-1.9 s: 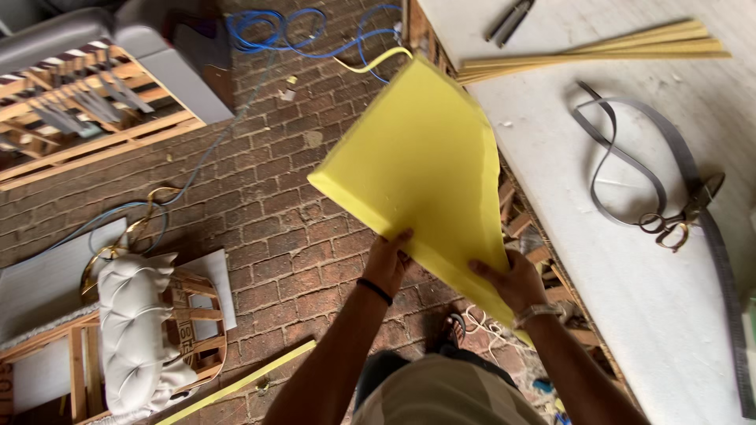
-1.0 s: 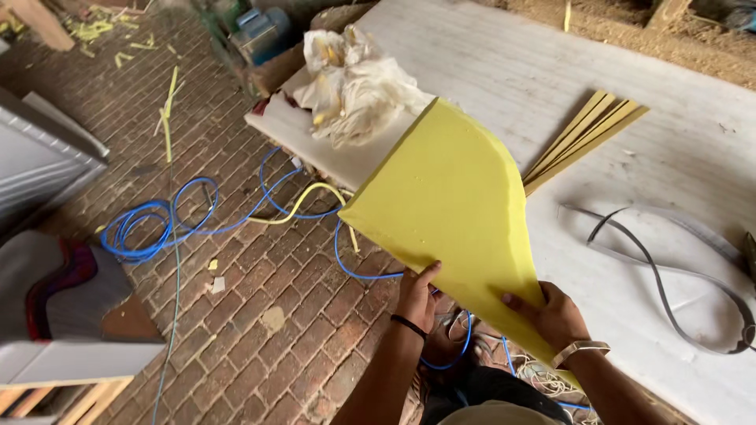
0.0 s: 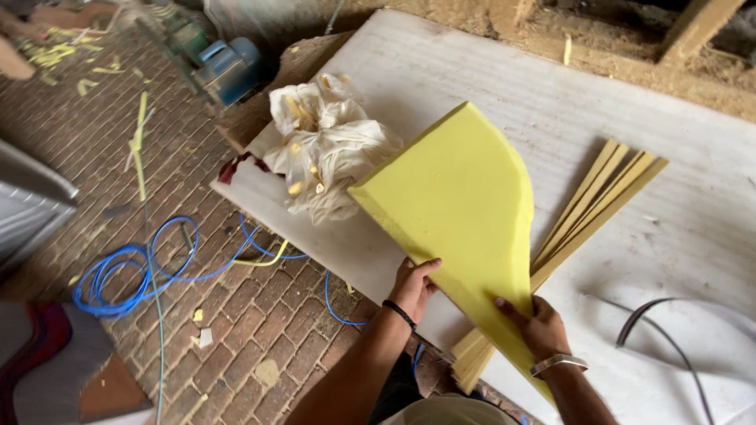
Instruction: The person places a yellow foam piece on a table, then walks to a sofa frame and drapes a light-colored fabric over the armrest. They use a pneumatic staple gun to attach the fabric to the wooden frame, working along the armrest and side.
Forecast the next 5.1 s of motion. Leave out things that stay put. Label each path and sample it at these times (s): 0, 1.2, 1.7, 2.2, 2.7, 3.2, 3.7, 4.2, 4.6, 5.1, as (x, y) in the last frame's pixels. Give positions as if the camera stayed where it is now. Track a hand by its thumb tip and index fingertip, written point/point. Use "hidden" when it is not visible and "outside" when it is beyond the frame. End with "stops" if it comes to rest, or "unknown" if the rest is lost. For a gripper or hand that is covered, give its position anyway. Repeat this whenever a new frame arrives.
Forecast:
yellow foam piece: (461, 207) (506, 181) (499, 182) (513, 162) (478, 155) (478, 155) hidden hidden hidden hidden
bundle of tan cardboard strips: (567, 236) (560, 275) (556, 292) (571, 286) (553, 284) (518, 292) hidden hidden hidden hidden
left hand: (435, 262)/(429, 254) (423, 249)/(426, 254) (411, 245)/(416, 253) (380, 266)/(389, 267) (381, 356)/(383, 348) outside/(337, 420) outside outside outside outside
right hand: (496, 299)/(508, 300) (490, 334)/(530, 346) (509, 347)/(518, 354) (525, 346)/(524, 349) (544, 305)/(544, 307) (509, 312)/(501, 312) outside outside outside outside

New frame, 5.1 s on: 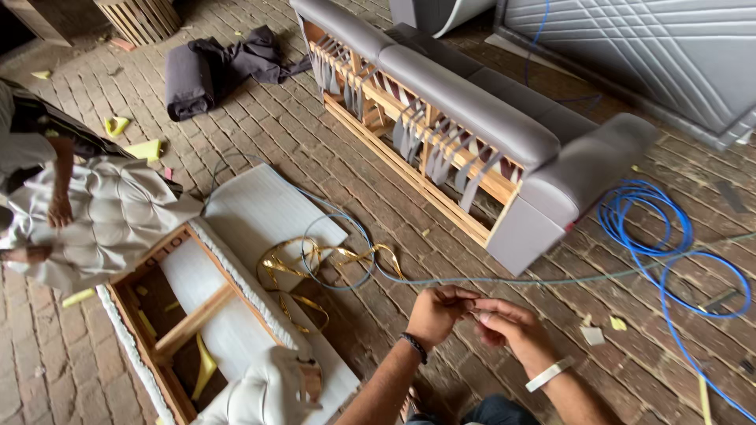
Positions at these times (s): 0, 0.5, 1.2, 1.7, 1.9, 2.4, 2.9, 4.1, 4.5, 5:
left hand: (468, 306)/(476, 297) (446, 156)/(451, 155) (384, 83)/(388, 83) (391, 66)/(396, 65) (393, 65)/(398, 65) (398, 60)/(404, 60) (448, 67)/(450, 79) (653, 61)/(656, 61) (682, 21)/(682, 23) outside
right hand: (484, 317)/(472, 310) (512, 139)/(507, 141) (443, 84)/(446, 85) (452, 142)/(471, 130) (448, 141)/(467, 134) (436, 124)/(450, 115) (498, 126)/(498, 130) (678, 69)/(671, 73) (690, 23)/(679, 24) outside

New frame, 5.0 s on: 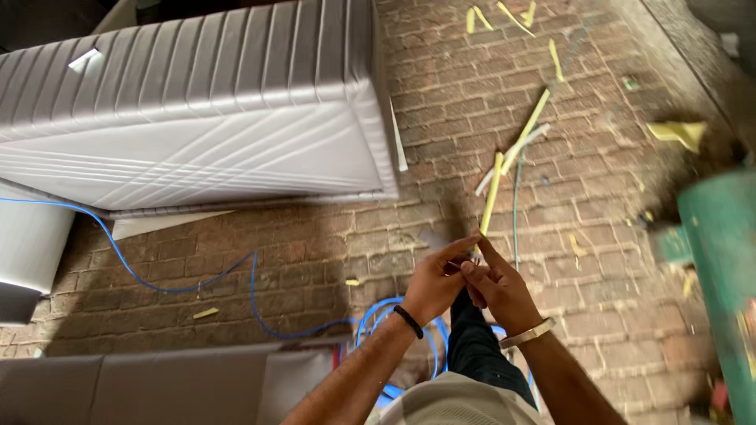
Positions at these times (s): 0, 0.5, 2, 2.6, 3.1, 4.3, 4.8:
pale green and grey upholstery sheet: hidden hidden (205, 4) (205, 4) (205, 4) outside outside
left hand: (472, 269)/(475, 238) (438, 144)/(437, 114) (276, 60)/(281, 52) (270, 2)/outside outside (223, 12)/(226, 26) outside
right hand: (468, 268)/(472, 235) (430, 142)/(431, 124) (270, 67)/(287, 64) outside outside (268, 3)/(275, 13) (198, 1)/(205, 14)

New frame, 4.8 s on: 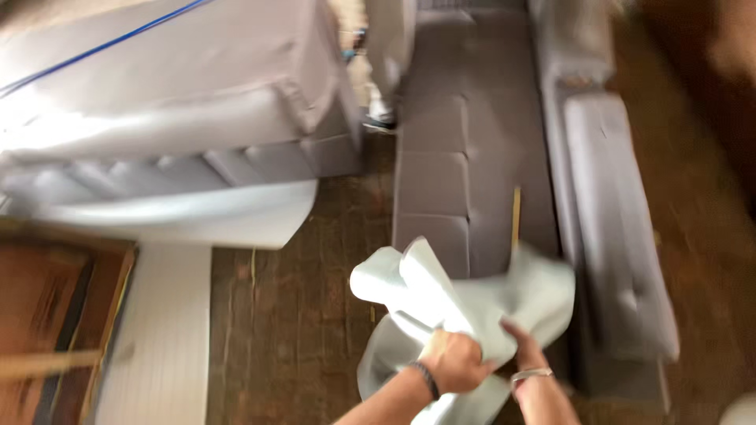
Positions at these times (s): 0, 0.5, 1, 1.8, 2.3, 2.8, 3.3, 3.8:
pale green and grey upholstery sheet: (461, 319) (378, 211) (260, 251) outside outside outside outside outside
left hand: (498, 366)/(471, 370) (406, 246)/(394, 243) (289, 300)/(297, 297) outside outside outside outside outside
right hand: (509, 320)/(499, 326) (391, 207)/(387, 204) (289, 257)/(291, 259) outside outside outside outside outside

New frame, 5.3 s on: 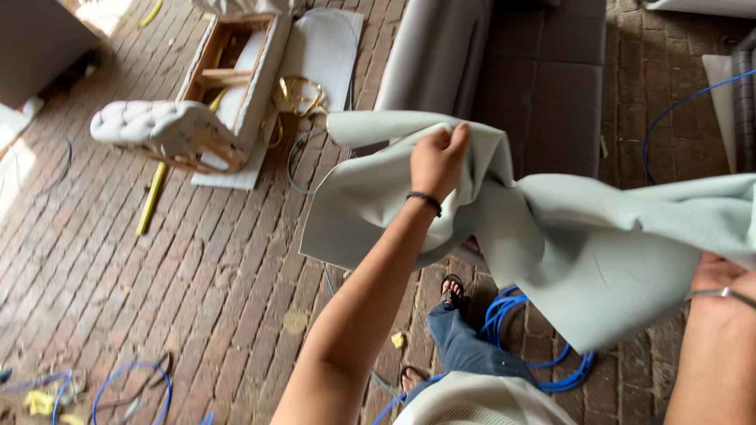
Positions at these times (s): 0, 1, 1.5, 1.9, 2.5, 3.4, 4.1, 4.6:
pale green and grey upholstery sheet: (555, 242) (645, 127) (646, 74) outside (566, 23) outside (554, 16) outside
left hand: (466, 125)/(449, 155) (579, 150)/(602, 64) (523, 35)/(517, 31) outside outside outside outside outside
right hand: outside/(755, 211) (702, 124)/(679, 117) outside outside outside (598, 125)/(598, 135) (603, 37)/(610, 45) outside

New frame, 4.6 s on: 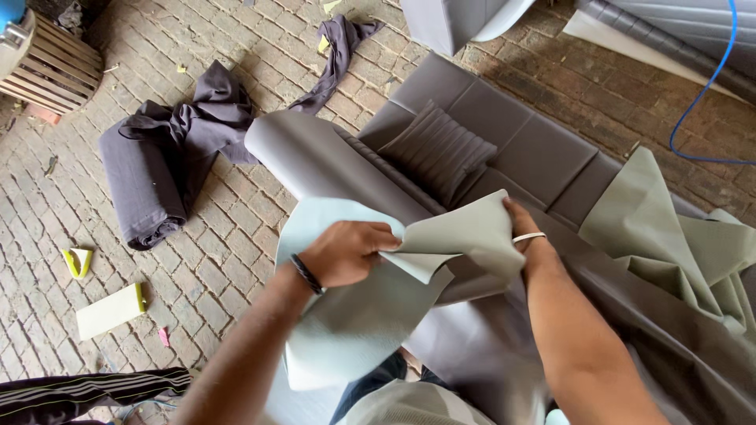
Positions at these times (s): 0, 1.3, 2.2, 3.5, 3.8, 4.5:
pale green and grey upholstery sheet: (455, 289) (573, 334) (479, 208) (486, 273) (504, 309) (504, 317)
left hand: (381, 258)/(398, 250) (496, 392)/(534, 300) (371, 89)/(373, 91) (444, 318)/(463, 264) (447, 317)/(467, 272) outside/(535, 395)
right hand: (503, 198)/(490, 209) outside/(626, 416) (588, 316)/(596, 309) (595, 386)/(597, 386) outside outside

